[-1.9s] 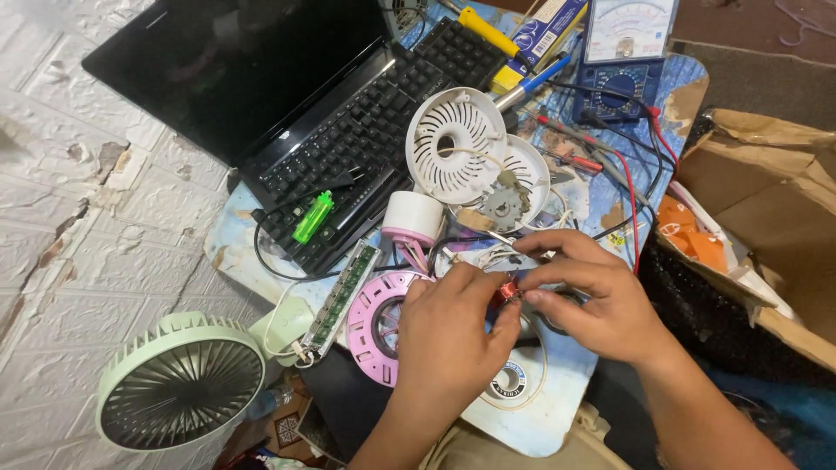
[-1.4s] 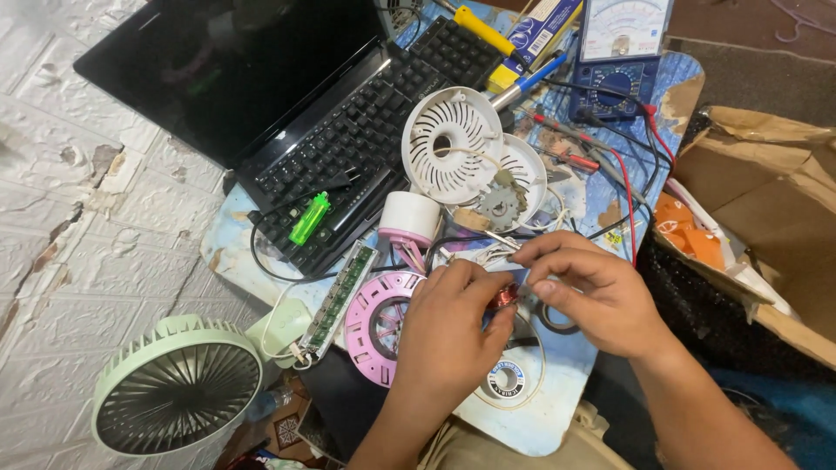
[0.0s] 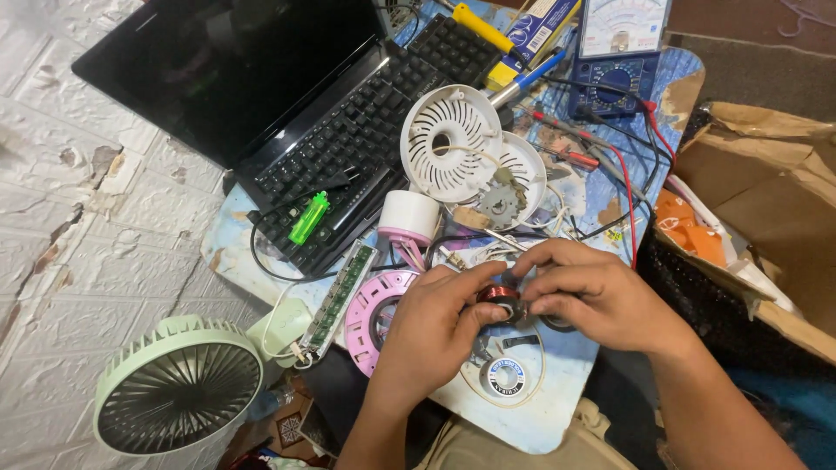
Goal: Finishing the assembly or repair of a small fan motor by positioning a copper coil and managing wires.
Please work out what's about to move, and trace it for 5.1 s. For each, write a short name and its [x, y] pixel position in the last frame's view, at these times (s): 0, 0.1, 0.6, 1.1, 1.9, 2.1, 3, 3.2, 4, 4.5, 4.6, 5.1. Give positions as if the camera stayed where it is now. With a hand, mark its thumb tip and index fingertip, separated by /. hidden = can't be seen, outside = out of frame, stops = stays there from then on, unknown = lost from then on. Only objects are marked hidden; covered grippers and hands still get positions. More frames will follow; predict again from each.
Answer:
black bobbin wound with copper wire: [499, 302] [502, 306] [502, 309] [493, 287] [462, 256] [458, 254] [465, 254] [474, 256] [448, 261] [450, 277] stops
left hand: [498, 307]/[503, 267] [499, 310]/[506, 269] [497, 297]/[500, 268] [498, 297]/[495, 257] [449, 270]/[433, 224] [454, 271]/[430, 217] [464, 271]/[434, 213] [482, 283]/[452, 224] [442, 270]/[431, 221] [445, 285]/[446, 236] stops
right hand: [536, 302]/[523, 305] [539, 301]/[531, 311] [528, 328]/[523, 306] [536, 301]/[533, 309] [572, 263]/[567, 269] [589, 254]/[580, 258] [527, 282]/[524, 246] [525, 253]/[514, 250] [662, 179]/[649, 188] [706, 124]/[689, 133] [727, 106]/[712, 114] [742, 9]/[711, 16]

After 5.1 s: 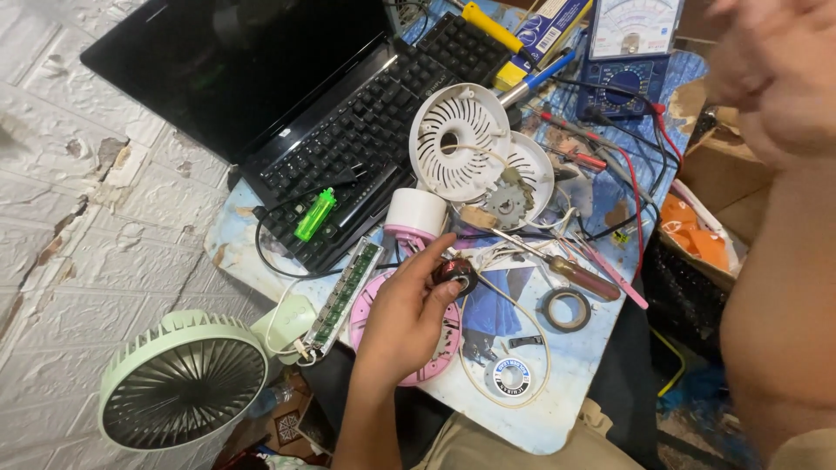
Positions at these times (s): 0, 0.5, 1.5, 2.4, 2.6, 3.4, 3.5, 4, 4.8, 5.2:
black bobbin wound with copper wire: [455, 275] [469, 272] [480, 270] [482, 281] [482, 283] [489, 282] [488, 281] [488, 280] [467, 254] [461, 239]
left hand: [452, 281]/[451, 235] [467, 284]/[463, 231] [478, 286]/[464, 226] [497, 302]/[474, 236] [499, 301]/[475, 238] [504, 309]/[481, 243] [503, 307]/[480, 242] [506, 303]/[473, 234] [483, 282]/[447, 225] [472, 262]/[434, 209]
right hand: [752, 13]/[720, 20] [600, 109]/[591, 96] [538, 238]/[521, 219] [558, 242]/[545, 241] [565, 234]/[546, 239] [577, 201]/[594, 156] [597, 202]/[614, 164] [526, 268]/[518, 269] [525, 262]/[513, 241] [470, 322]/[449, 272]

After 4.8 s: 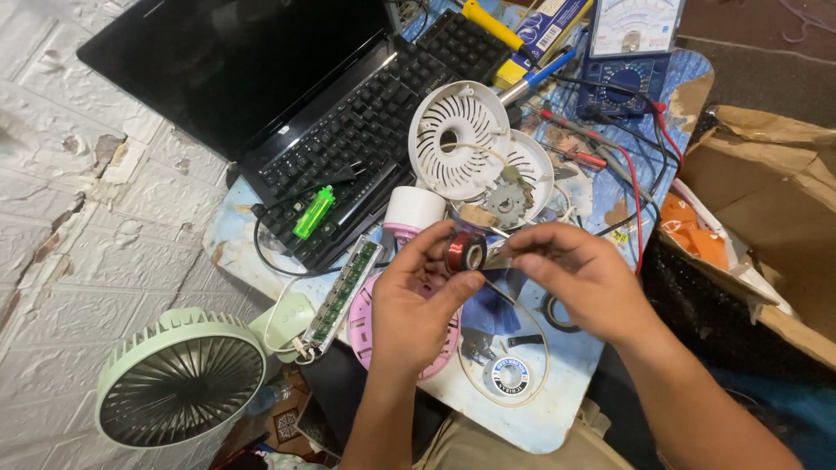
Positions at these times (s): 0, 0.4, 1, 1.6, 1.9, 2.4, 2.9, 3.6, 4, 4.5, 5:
black bobbin wound with copper wire: [465, 253] [459, 238] [449, 231] [403, 226] [409, 247] [405, 279] [395, 280] [372, 284] [386, 284] [398, 285] [410, 292]
left hand: [481, 281]/[445, 223] [470, 261]/[432, 208] [447, 253]/[419, 209] [382, 242]/[377, 212] [368, 246]/[385, 212] [377, 268]/[397, 240] [357, 272]/[382, 244] [341, 268]/[356, 246] [355, 268]/[372, 246] [361, 270]/[388, 250] [379, 270]/[415, 262]
right hand: [523, 261]/[511, 240] [467, 321]/[447, 271] [490, 311]/[472, 312] [566, 260]/[530, 263] [593, 225]/[558, 223] [596, 216]/[567, 212] [538, 254]/[553, 208] [623, 311]/[568, 285] [446, 294]/[421, 265] [522, 255]/[506, 263] [543, 222]/[527, 222]

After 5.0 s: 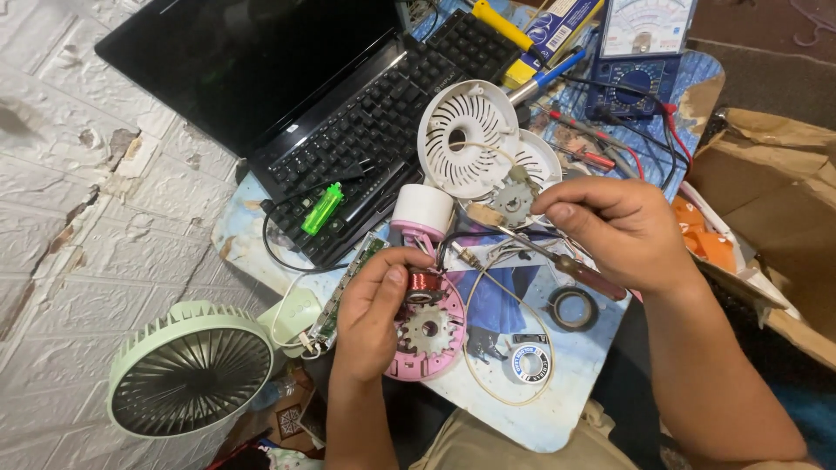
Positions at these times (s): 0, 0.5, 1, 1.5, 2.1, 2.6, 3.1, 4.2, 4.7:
black bobbin wound with copper wire: [421, 287] [419, 285] [426, 285] [446, 286] [464, 296] [433, 280] [401, 266] [354, 256] [409, 265]
left hand: [390, 265]/[425, 258] [386, 273]/[418, 262] [403, 282]/[424, 261] [430, 287]/[443, 257] [445, 297]/[464, 270] [403, 276]/[423, 250] [369, 264]/[380, 239] [326, 262]/[330, 233] [373, 261]/[384, 235]
right hand: [553, 220]/[537, 220] [560, 296]/[539, 293] [577, 308]/[554, 308] [606, 283]/[582, 286] [617, 197]/[590, 197] [658, 183]/[639, 188] [679, 173]/[670, 186] unknown

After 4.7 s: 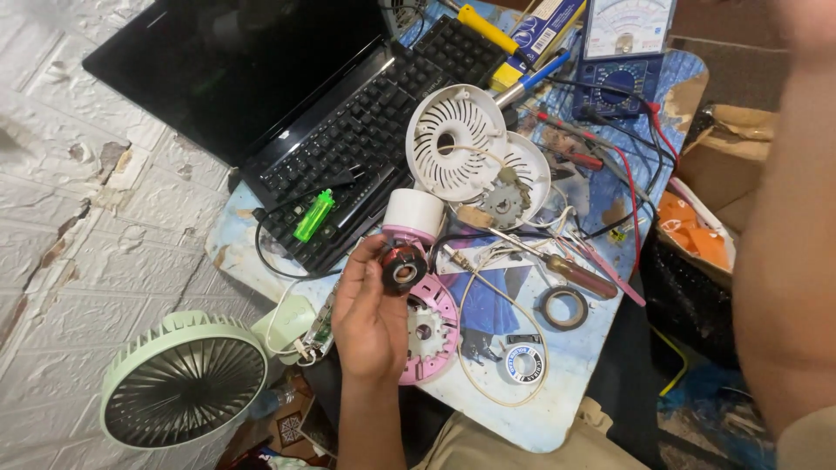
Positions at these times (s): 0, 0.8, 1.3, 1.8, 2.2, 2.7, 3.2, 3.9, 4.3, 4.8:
black bobbin wound with copper wire: [404, 269] [426, 269] [433, 265] [433, 274] [445, 275] [461, 246] [477, 258] [445, 242] [439, 253] [460, 291]
left hand: [368, 266]/[379, 239] [398, 264]/[408, 240] [408, 266]/[413, 239] [411, 274]/[416, 246] [425, 273]/[431, 245] [446, 259]/[443, 224] [465, 270]/[459, 229] [446, 263]/[427, 230] [438, 271]/[423, 231] [448, 286]/[454, 246]

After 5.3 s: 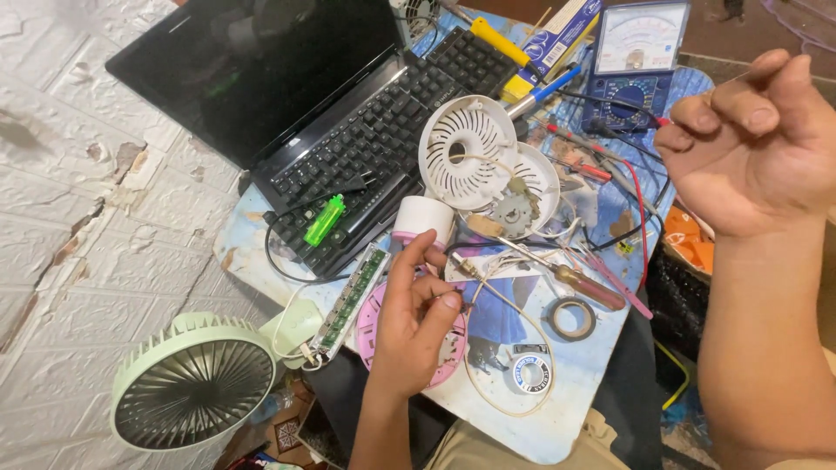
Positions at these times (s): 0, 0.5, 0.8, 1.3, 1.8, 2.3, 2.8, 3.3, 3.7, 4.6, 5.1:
black bobbin wound with copper wire: [444, 300] [404, 304] [406, 306] [430, 310] [438, 316] [448, 313] [403, 300] [405, 308] [421, 311] [429, 308] [429, 314]
left hand: [451, 295]/[431, 237] [385, 288]/[380, 232] [388, 291]/[386, 235] [413, 295]/[417, 237] [430, 299]/[430, 239] [433, 283]/[443, 236] [388, 271]/[402, 240] [387, 273]/[406, 240] [398, 277]/[423, 242] [394, 267]/[428, 246] [399, 269]/[431, 248]
right hand: [803, 61]/[779, 60] [819, 36]/[817, 21] [733, 57]/[753, 36] [533, 198]/[528, 181] [474, 278]/[448, 234] [586, 214]/[569, 183] [826, 28]/[822, 30] [557, 176]/[557, 159] [468, 316]/[445, 274] [482, 312]/[472, 312] [487, 298]/[480, 281]

